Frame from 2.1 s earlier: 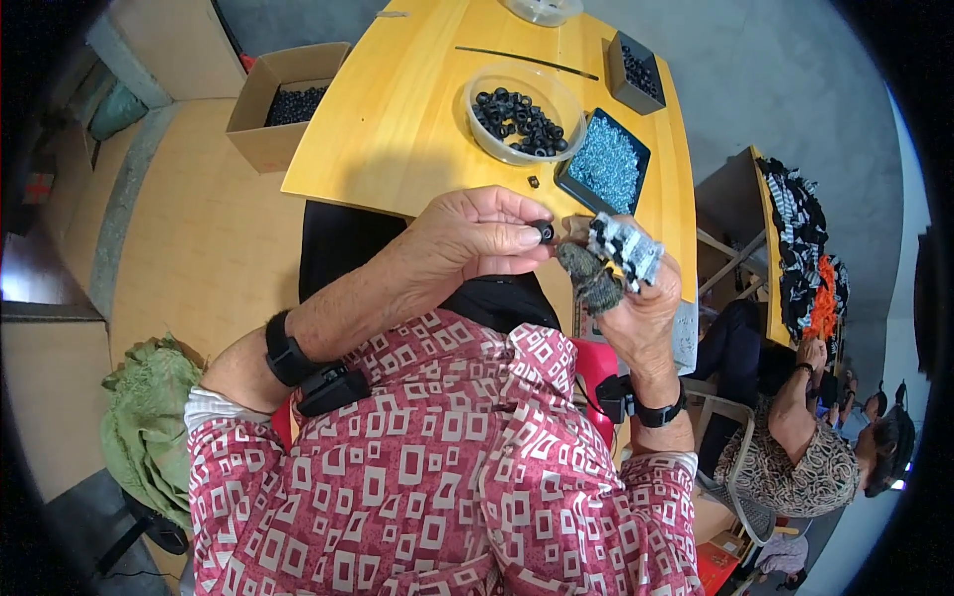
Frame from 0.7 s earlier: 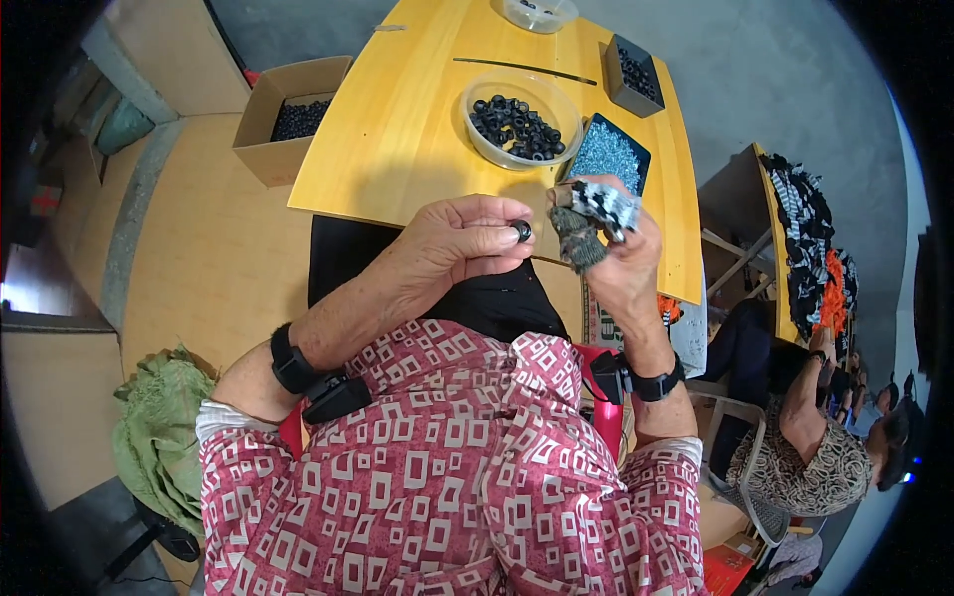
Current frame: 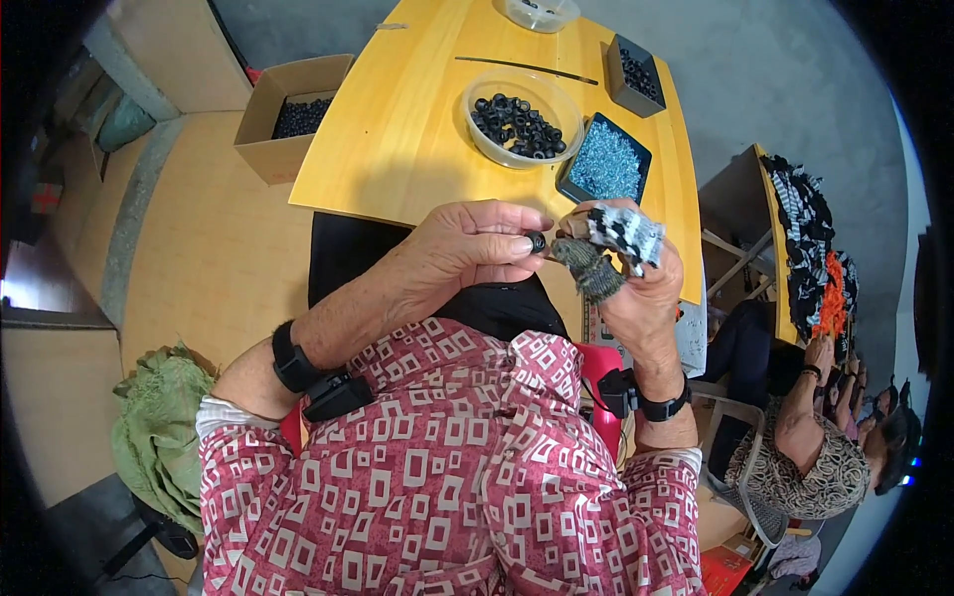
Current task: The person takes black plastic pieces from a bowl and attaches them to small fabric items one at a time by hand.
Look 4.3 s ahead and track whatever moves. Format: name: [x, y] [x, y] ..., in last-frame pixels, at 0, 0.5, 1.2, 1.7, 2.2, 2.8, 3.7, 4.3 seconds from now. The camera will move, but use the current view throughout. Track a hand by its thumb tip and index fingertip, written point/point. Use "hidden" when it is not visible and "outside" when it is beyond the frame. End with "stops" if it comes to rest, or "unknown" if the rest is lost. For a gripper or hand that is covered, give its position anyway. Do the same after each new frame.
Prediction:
left hand: [525, 243]/[541, 224] [527, 245]/[545, 233] [530, 245]/[545, 235] [530, 247]/[541, 236] [527, 253]/[535, 242] [529, 255]/[538, 246] [529, 248]/[539, 236] [528, 248]/[536, 234]
right hand: [565, 256]/[572, 227] [565, 273]/[572, 247] [573, 266]/[576, 244] [571, 271]/[566, 247] [560, 273]/[559, 252] [571, 281]/[562, 261] [567, 267]/[560, 249] [559, 262]/[561, 243]

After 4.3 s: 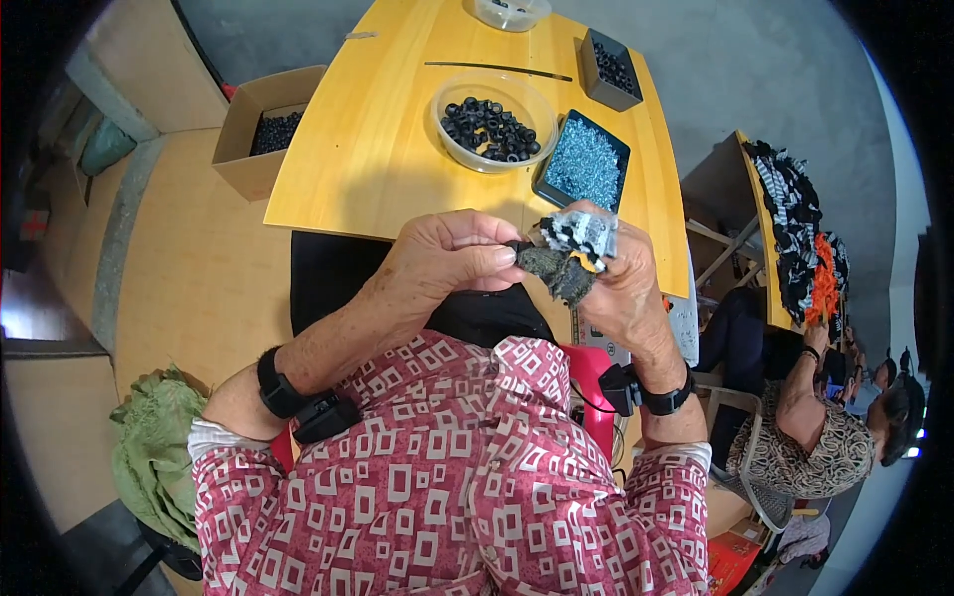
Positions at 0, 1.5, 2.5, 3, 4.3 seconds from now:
black plastic ring cap: [516, 252] [515, 252] [509, 245] [502, 256] [511, 205]
left hand: [506, 254]/[515, 239] [504, 252]/[515, 240] [501, 251]/[508, 234] [495, 260]/[504, 247] [498, 202]/[500, 201]
right hand: [538, 267]/[539, 247] [541, 272]/[549, 241] [545, 269]/[532, 246] [536, 289]/[528, 266] [508, 228]/[524, 196]

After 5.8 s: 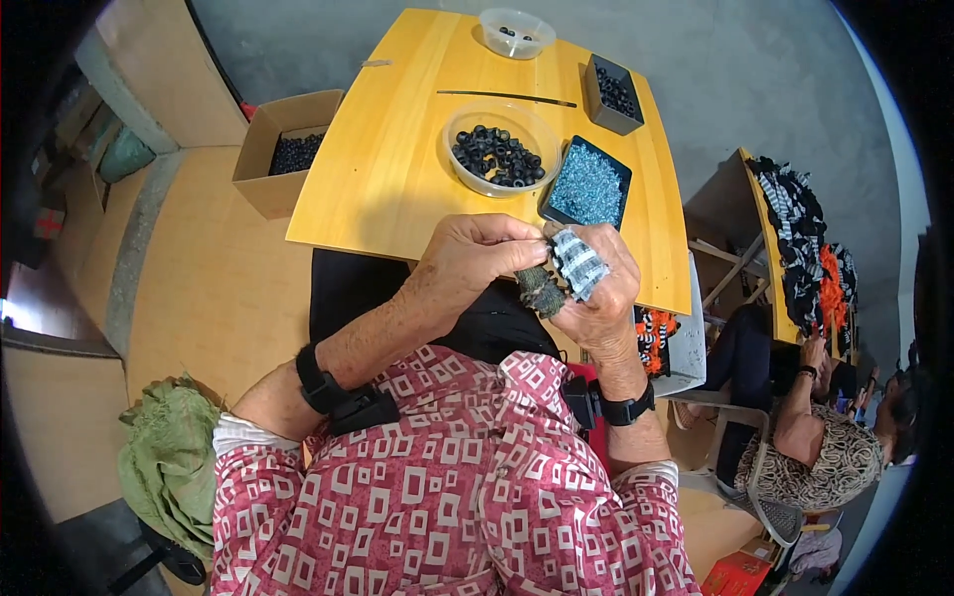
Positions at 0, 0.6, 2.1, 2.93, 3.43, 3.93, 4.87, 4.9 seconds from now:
black plastic ring cap: [547, 247] [553, 241] hidden [539, 261] [558, 248] [539, 254] [528, 277] [528, 277]
left hand: [539, 250]/[547, 245] [537, 229]/[549, 235] [531, 251]/[537, 252] [552, 205]/[585, 229] [543, 233]/[555, 238] [534, 261]/[539, 250] [522, 290]/[529, 264] [521, 291]/[529, 265]
right hand: [532, 264]/[553, 239] [543, 255]/[565, 234] [554, 283]/[557, 260] [517, 273]/[549, 258] [544, 267]/[573, 255] [553, 289]/[563, 265] [546, 304]/[560, 278] [544, 305]/[559, 279]

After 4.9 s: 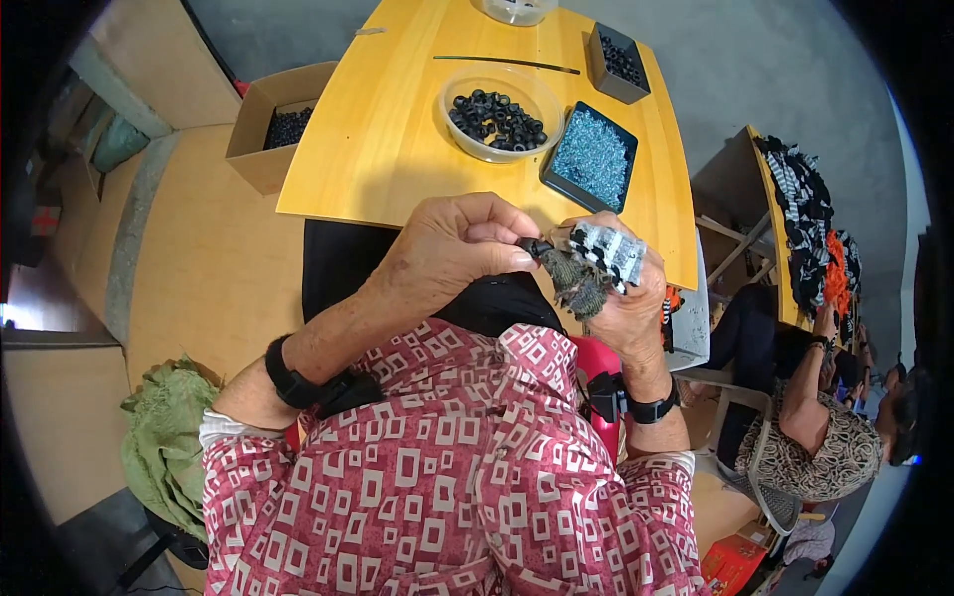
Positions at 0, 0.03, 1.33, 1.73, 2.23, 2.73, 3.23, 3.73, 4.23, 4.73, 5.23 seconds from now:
black plastic ring cap: [528, 247] [527, 248] [521, 255] [520, 245] [513, 241] [513, 249] [521, 270] [527, 286] [527, 292] [537, 265] [536, 255]
left hand: [521, 261]/[529, 233] [520, 262]/[529, 235] [505, 260]/[516, 246] [506, 254]/[514, 238] [512, 254]/[519, 234] [506, 261]/[517, 243] [516, 277]/[523, 263] [517, 297]/[525, 260] [517, 305]/[528, 263] [529, 275]/[527, 237] [528, 237]/[538, 238]
right hand: [547, 275]/[561, 249] [545, 277]/[560, 250] [549, 283]/[547, 259] [534, 262]/[541, 243] [533, 263]/[538, 249] [525, 275]/[534, 258] [558, 286]/[551, 265] [554, 308]/[548, 289] [548, 313]/[544, 299] [534, 295]/[549, 271] [531, 275]/[550, 248]

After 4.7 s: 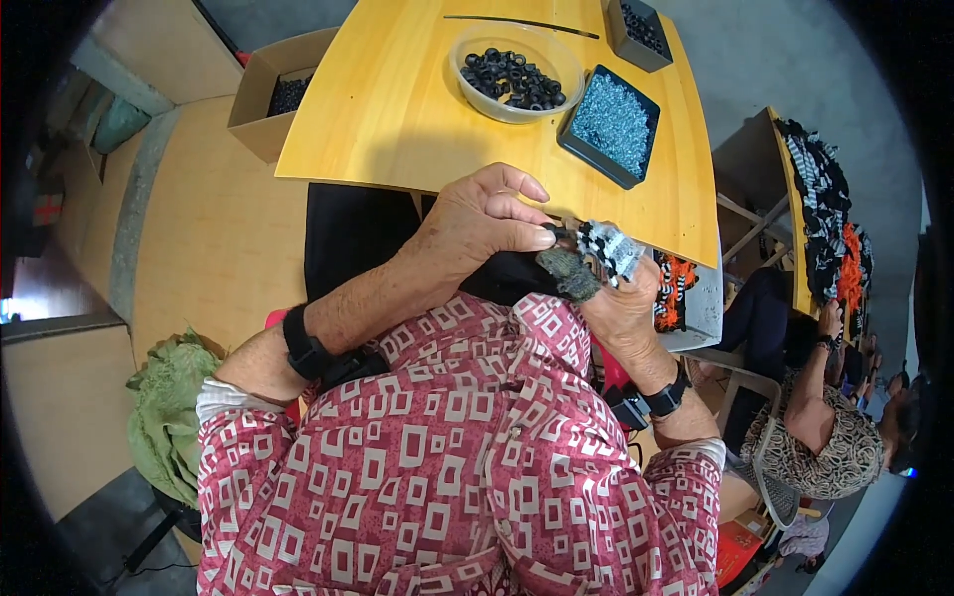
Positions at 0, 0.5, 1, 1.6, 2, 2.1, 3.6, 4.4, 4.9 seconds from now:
black plastic ring cap: [553, 231] [553, 220] [564, 219] [560, 216] [563, 223] [565, 223] [571, 224] [565, 219] [576, 221]
left hand: [544, 241]/[543, 200] [545, 200]/[555, 202] [555, 220]/[559, 219] [555, 219]/[558, 220] [560, 200]/[566, 217] [556, 195]/[565, 213] [563, 217]/[563, 219] [558, 217]/[560, 217] [565, 205]/[575, 215]
right hand: [550, 263]/[566, 237] [547, 241]/[568, 213] [562, 244]/[574, 218] [556, 249]/[572, 223] [558, 240]/[584, 222] [559, 244]/[584, 226] [559, 250]/[579, 224] [566, 248]/[575, 216] [571, 241]/[594, 229]

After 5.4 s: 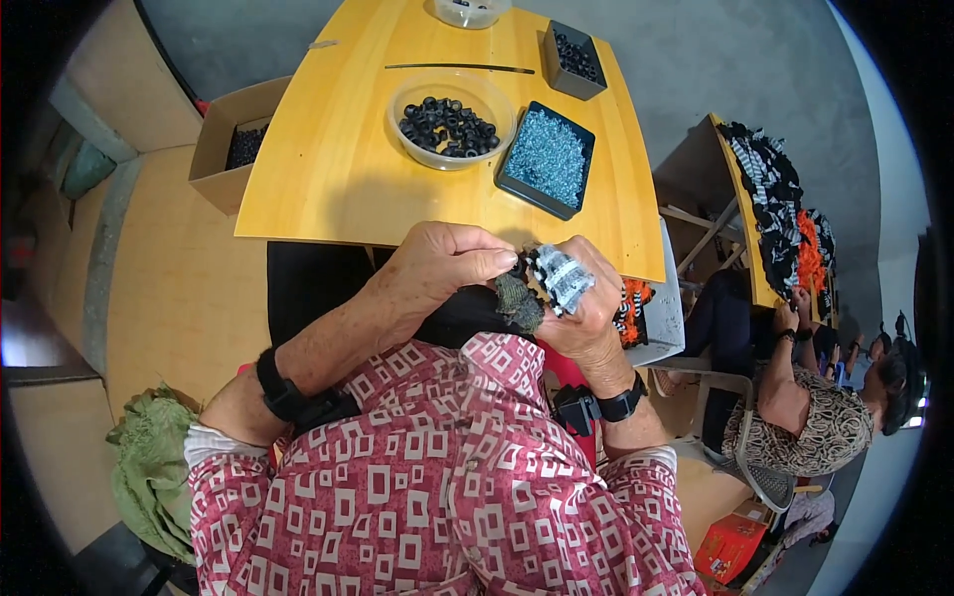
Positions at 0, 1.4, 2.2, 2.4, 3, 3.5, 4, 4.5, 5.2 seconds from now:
black plastic ring cap: [519, 264] [517, 263] [512, 260] [525, 248] [505, 262] [496, 252] [498, 260] [496, 268] [499, 272]
left hand: [511, 261]/[518, 260] [498, 231]/[515, 253] [515, 192]/[557, 214] [510, 218]/[529, 239] [497, 265]/[503, 255] [489, 264]/[499, 244] [488, 273]/[500, 253] [485, 273]/[491, 257] [488, 284]/[500, 264]
right hand: [518, 286]/[539, 271] [515, 273]/[534, 261] [504, 273]/[522, 258] [511, 260]/[537, 244] [521, 281]/[528, 258] [520, 280]/[524, 257] [525, 281]/[533, 261] [531, 299]/[532, 276] [530, 301]/[536, 279]

